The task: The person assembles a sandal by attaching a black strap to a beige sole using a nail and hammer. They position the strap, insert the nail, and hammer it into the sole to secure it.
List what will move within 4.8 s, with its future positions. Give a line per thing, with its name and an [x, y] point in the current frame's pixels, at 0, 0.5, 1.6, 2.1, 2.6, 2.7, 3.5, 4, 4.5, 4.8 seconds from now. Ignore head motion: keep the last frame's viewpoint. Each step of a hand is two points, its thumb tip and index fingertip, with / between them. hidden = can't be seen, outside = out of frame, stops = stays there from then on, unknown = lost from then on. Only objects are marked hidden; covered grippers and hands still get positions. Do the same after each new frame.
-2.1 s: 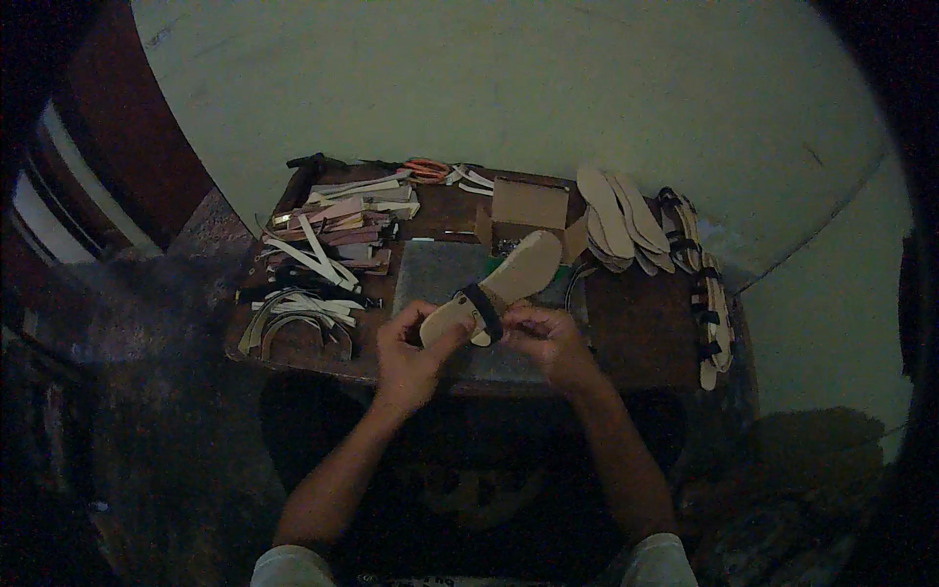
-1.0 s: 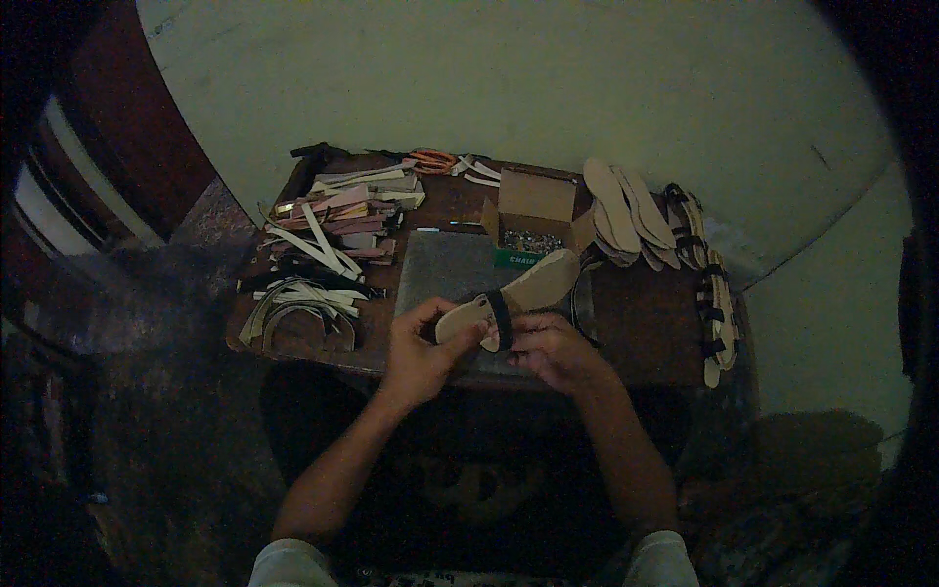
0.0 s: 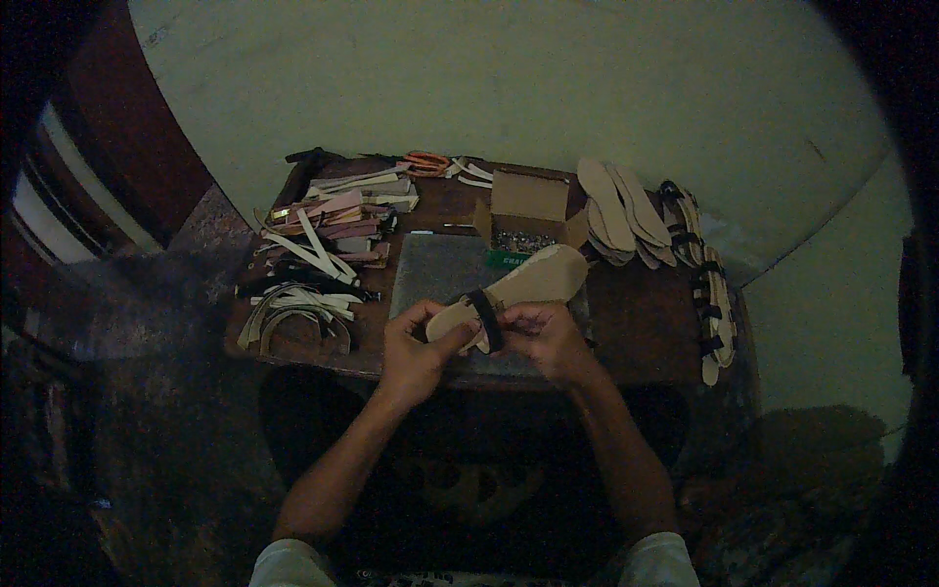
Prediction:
beige sandal sole with black heel strap: [509, 295] [510, 295] [455, 260] [437, 258] [428, 286] [408, 302] [421, 286] [455, 318] stops
long black strap with beige underside: [574, 293] [574, 293] [574, 293] [574, 293] [574, 293] [574, 293] [574, 293] [574, 293] [585, 282] [559, 273]
left hand: [472, 326]/[461, 324] [469, 328]/[458, 325] [471, 325]/[471, 317] [486, 340]/[480, 323] [471, 323]/[462, 305] [470, 322]/[462, 307] [422, 283]/[420, 277] [458, 316]/[439, 286] [445, 314]/[431, 281] [436, 308]/[422, 280]
right hand: [493, 337]/[488, 328] [489, 339]/[488, 327] [486, 321]/[486, 304] [500, 314]/[497, 296] [508, 312]/[500, 298] [498, 319]/[489, 306] [494, 331]/[489, 320] [564, 324]/[574, 311] [588, 307]/[595, 301] [595, 302]/[593, 287]

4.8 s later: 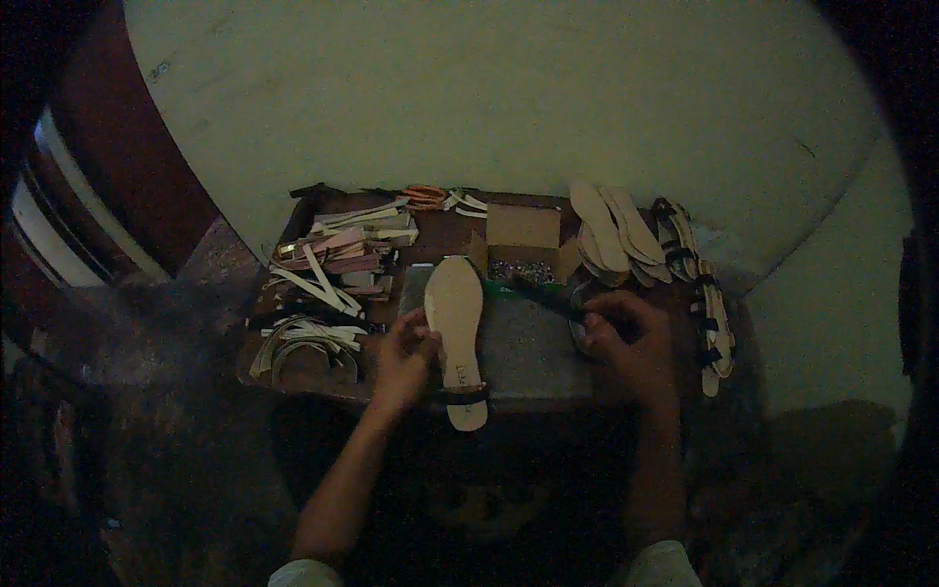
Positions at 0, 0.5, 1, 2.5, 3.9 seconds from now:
beige sandal sole with black heel strap: [458, 342] [477, 335] [482, 342] [504, 368] [503, 360]
long black strap with beige underside: [549, 301] [469, 309] [483, 311] [504, 312] [509, 335]
left hand: [441, 336]/[427, 310] [456, 337]/[414, 294] [459, 341]/[449, 319] [475, 360]/[474, 340] [479, 356]/[475, 336]
right hand: [589, 325]/[587, 311] [522, 329]/[520, 323] [527, 324]/[533, 309] [525, 323]/[526, 322] [508, 351]/[510, 337]

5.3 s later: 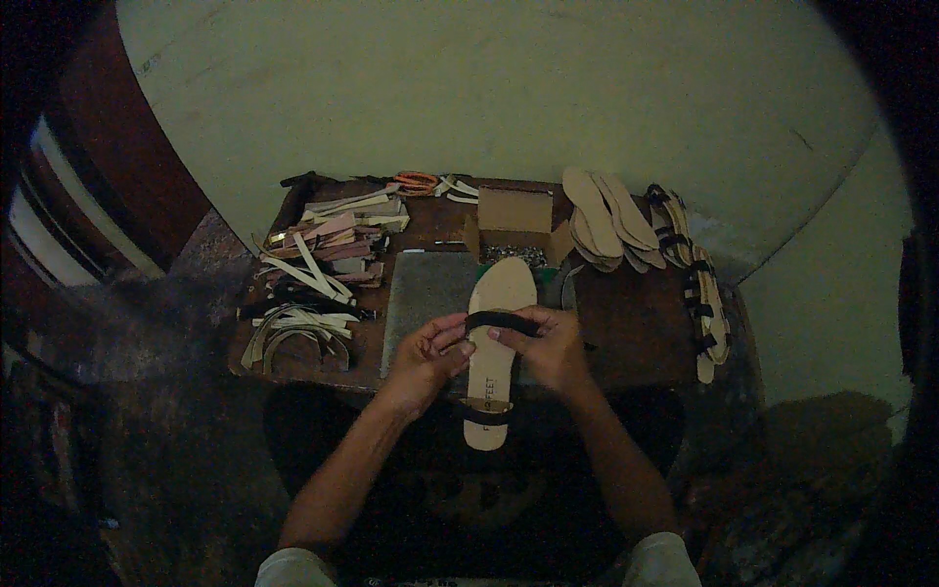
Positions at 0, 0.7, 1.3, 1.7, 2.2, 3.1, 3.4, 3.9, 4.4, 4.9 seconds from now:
beige sandal sole with black heel strap: [493, 354] [491, 347] [487, 347] [489, 344] [465, 342] [463, 343] [464, 349] [469, 356] [477, 370] [475, 376]
long black strap with beige underside: [502, 320] [499, 327] [493, 329] [493, 328] [486, 301] [412, 292] [417, 294] [476, 300] [492, 313] [498, 315]
left hand: [468, 345]/[466, 320] [473, 346]/[467, 319] [468, 347]/[465, 320] [473, 346]/[468, 318] [455, 332]/[455, 321] [448, 332]/[441, 327] [451, 332]/[445, 329] [458, 343]/[452, 339] [467, 355]/[460, 351] [470, 361]/[464, 353]
right hand: [496, 336]/[499, 324] [497, 336]/[502, 320] [493, 337]/[494, 320] [492, 337]/[497, 320] [504, 324]/[506, 301] [514, 337]/[513, 327] [521, 330]/[518, 323] [511, 340]/[511, 329] [493, 355]/[486, 349] [488, 355]/[479, 347]

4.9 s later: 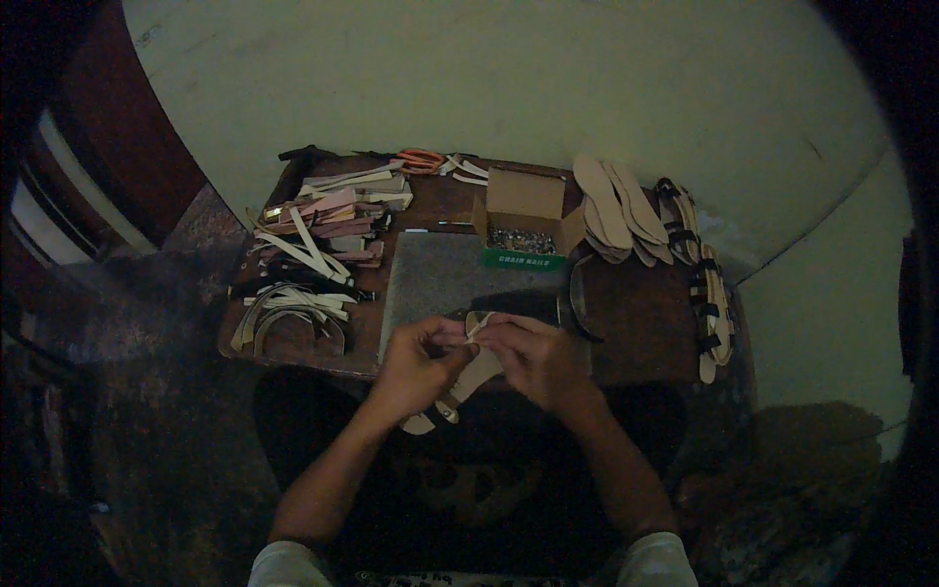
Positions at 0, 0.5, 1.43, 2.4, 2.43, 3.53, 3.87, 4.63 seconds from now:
beige sandal sole with black heel strap: [480, 365] [483, 356] [482, 357] [482, 357] [481, 357] [488, 358] [494, 368] [497, 390]
long black strap with beige underside: [506, 302] [508, 296] [505, 292] [506, 298] [510, 302] [533, 337] [535, 372] [536, 372]
left hand: [475, 349]/[469, 341] [473, 343]/[467, 332] [476, 340]/[468, 331] [475, 342]/[469, 333] [476, 342]/[469, 334] [480, 347]/[476, 333] [486, 356]/[485, 345] [491, 366]/[487, 357]
right hand: [494, 344]/[485, 335] [497, 339]/[492, 332] [495, 345]/[485, 323] [488, 345]/[492, 328] [487, 348]/[492, 328] [501, 339]/[503, 301] [508, 344]/[498, 327] [511, 357]/[506, 341]

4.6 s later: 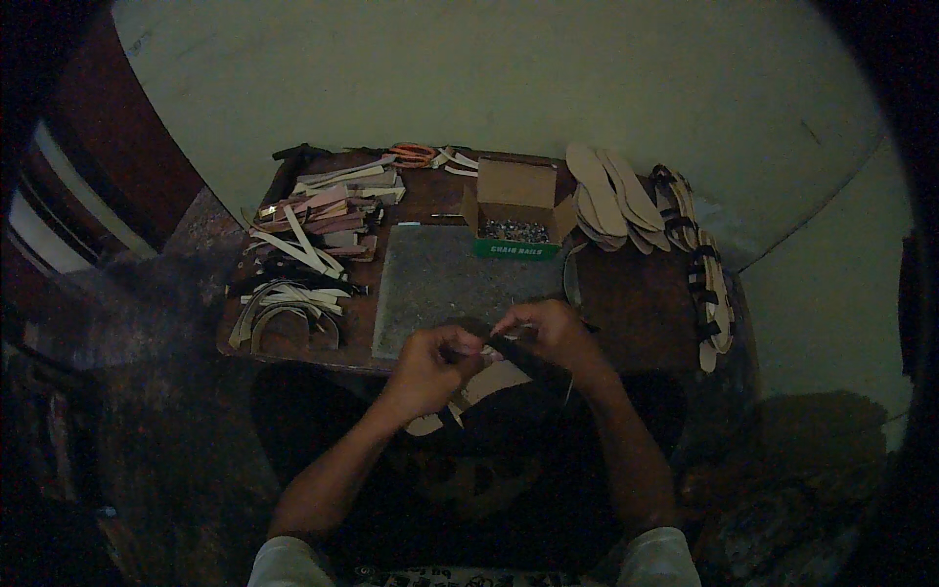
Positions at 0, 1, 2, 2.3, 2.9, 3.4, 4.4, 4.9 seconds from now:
beige sandal sole with black heel strap: [490, 382] [486, 381] [482, 378] [481, 367] [472, 358] [457, 326] [472, 312] [472, 311]
long black strap with beige underside: [530, 362] [527, 333] [500, 342] [466, 314] [424, 274] [490, 288] [470, 276] [476, 285]
left hand: [484, 357]/[480, 349] [483, 367]/[475, 363] [481, 361]/[474, 355] [477, 349]/[471, 341] [461, 330]/[461, 338] [438, 303]/[438, 297] [444, 309]/[425, 285] [448, 313]/[430, 286]
right hand: [504, 348]/[499, 331] [500, 356]/[509, 333] [492, 352]/[491, 329] [494, 333]/[491, 316] [475, 326]/[491, 261] [493, 308]/[504, 285] [502, 294]/[504, 270] [504, 299]/[509, 273]

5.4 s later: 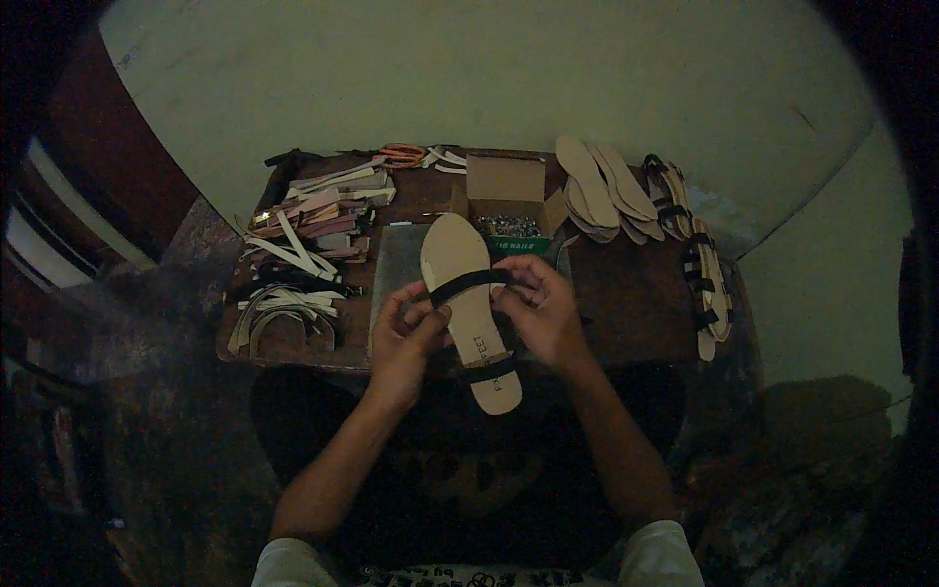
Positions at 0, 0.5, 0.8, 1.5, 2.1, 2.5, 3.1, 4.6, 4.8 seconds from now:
beige sandal sole with black heel strap: [468, 313] [478, 308] [468, 337] [477, 362] [481, 370] [477, 372] [471, 372] [435, 294] [440, 294]
long black strap with beige underside: [469, 280] [479, 302] [484, 340] [481, 359] [476, 367] [469, 363] [462, 363] [416, 302] [421, 304]
left hand: [446, 312]/[425, 287] [466, 328]/[440, 292] [445, 319]/[406, 250] [461, 351]/[457, 333] [462, 356]/[458, 339] [455, 353]/[457, 338] [448, 353]/[458, 337] [394, 298]/[396, 293] [405, 299]/[405, 299]
right hand: [497, 292]/[498, 268] [497, 298]/[504, 272] [487, 337]/[485, 303] [498, 338]/[481, 328] [495, 346]/[479, 334] [490, 349]/[483, 333] [487, 351]/[478, 340] [512, 296]/[511, 289] [518, 288]/[517, 284]

